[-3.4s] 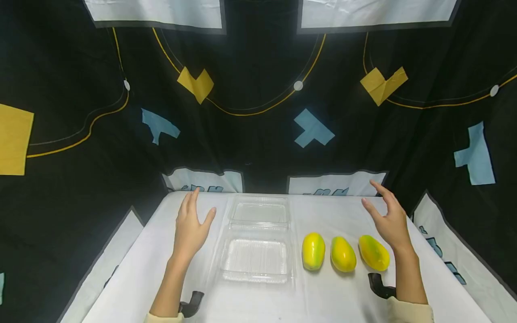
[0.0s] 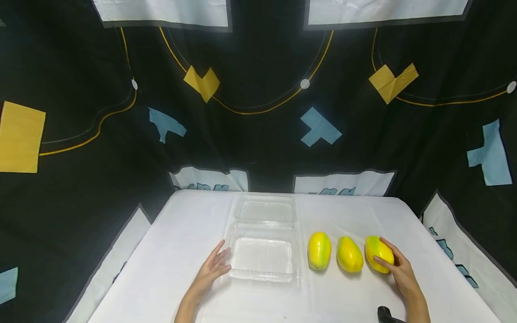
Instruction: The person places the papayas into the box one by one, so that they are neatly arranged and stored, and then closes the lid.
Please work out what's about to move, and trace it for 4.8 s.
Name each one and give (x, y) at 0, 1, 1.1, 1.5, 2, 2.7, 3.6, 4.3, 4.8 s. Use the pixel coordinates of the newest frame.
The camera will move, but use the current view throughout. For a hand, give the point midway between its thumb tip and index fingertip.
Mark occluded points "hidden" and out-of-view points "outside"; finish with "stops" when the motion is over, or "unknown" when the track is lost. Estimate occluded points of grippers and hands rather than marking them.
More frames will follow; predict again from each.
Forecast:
yellow papaya: (379, 254) (396, 247) (395, 244) (386, 231) (356, 218) (304, 212) (253, 236) (245, 245) (242, 249)
right hand: (369, 243) (388, 239) (388, 237) (379, 225) (351, 213) (300, 210) (247, 233) (236, 240) (236, 243)

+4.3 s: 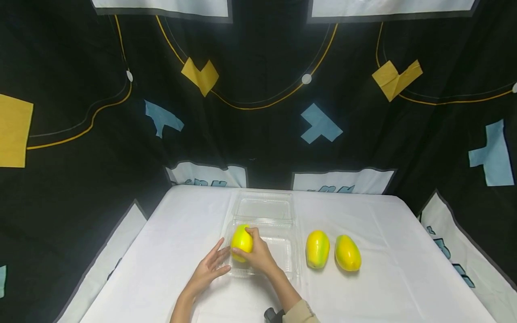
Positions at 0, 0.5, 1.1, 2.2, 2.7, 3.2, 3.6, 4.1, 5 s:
right hand: (234, 237) (233, 240) (233, 241) (245, 229) (275, 213) (319, 209) (339, 221) (339, 231) (335, 240)

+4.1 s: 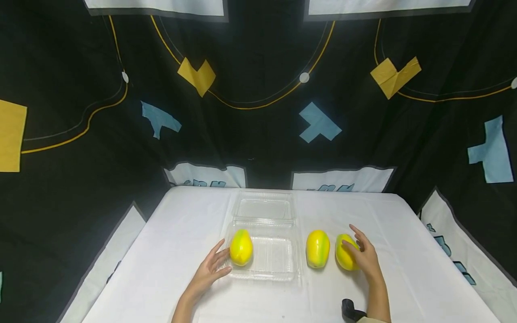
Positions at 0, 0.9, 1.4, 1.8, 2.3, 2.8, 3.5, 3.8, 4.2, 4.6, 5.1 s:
yellow papaya: (348, 252) (348, 253) (348, 255) (348, 260) (352, 257) (350, 246) (328, 228) (316, 226) (300, 228) (277, 236) (265, 242)
right hand: (339, 230) (335, 239) (335, 243) (336, 251) (342, 247) (343, 238) (323, 223) (310, 222) (294, 223) (271, 229) (258, 235)

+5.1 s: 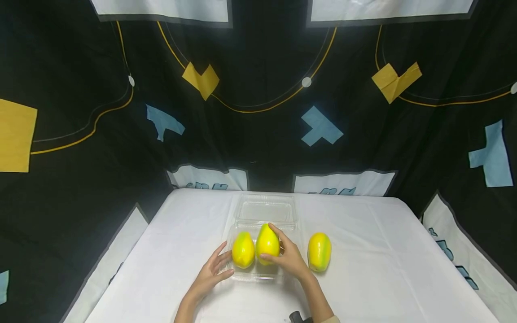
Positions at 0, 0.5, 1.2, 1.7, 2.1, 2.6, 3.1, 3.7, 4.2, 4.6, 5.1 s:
yellow papaya: (267, 244) (266, 246) (266, 250) (266, 251) (266, 251) (265, 252) (280, 248) stops
right hand: (260, 237) (257, 238) (257, 242) (256, 244) (256, 243) (258, 241) (263, 235) (295, 216) (315, 226) (313, 234) (311, 240)

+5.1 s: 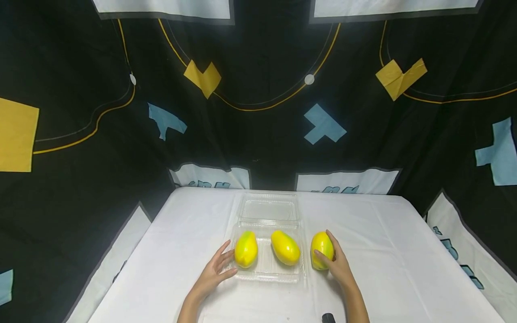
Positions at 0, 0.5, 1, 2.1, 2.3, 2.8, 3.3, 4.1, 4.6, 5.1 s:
yellow papaya: (322, 251) (323, 251) hidden (321, 240) (318, 236) (308, 232) (303, 234) (294, 240) stops

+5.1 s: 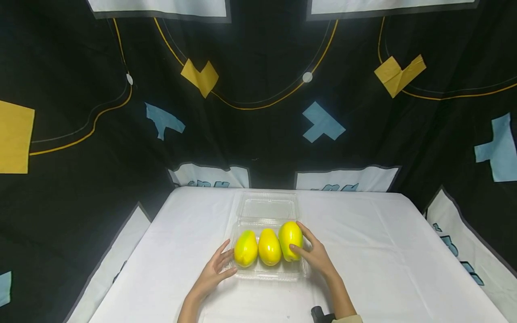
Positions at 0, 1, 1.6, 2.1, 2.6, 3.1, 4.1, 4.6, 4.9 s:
clear plastic box lid: (268, 208) (268, 208) (268, 208) (268, 208) (268, 208) (268, 207) (266, 190) (266, 195) (266, 201)
right hand: (287, 232) (293, 228) (301, 195) (298, 196) (295, 203) (292, 205) (297, 186) (299, 176) (298, 184)

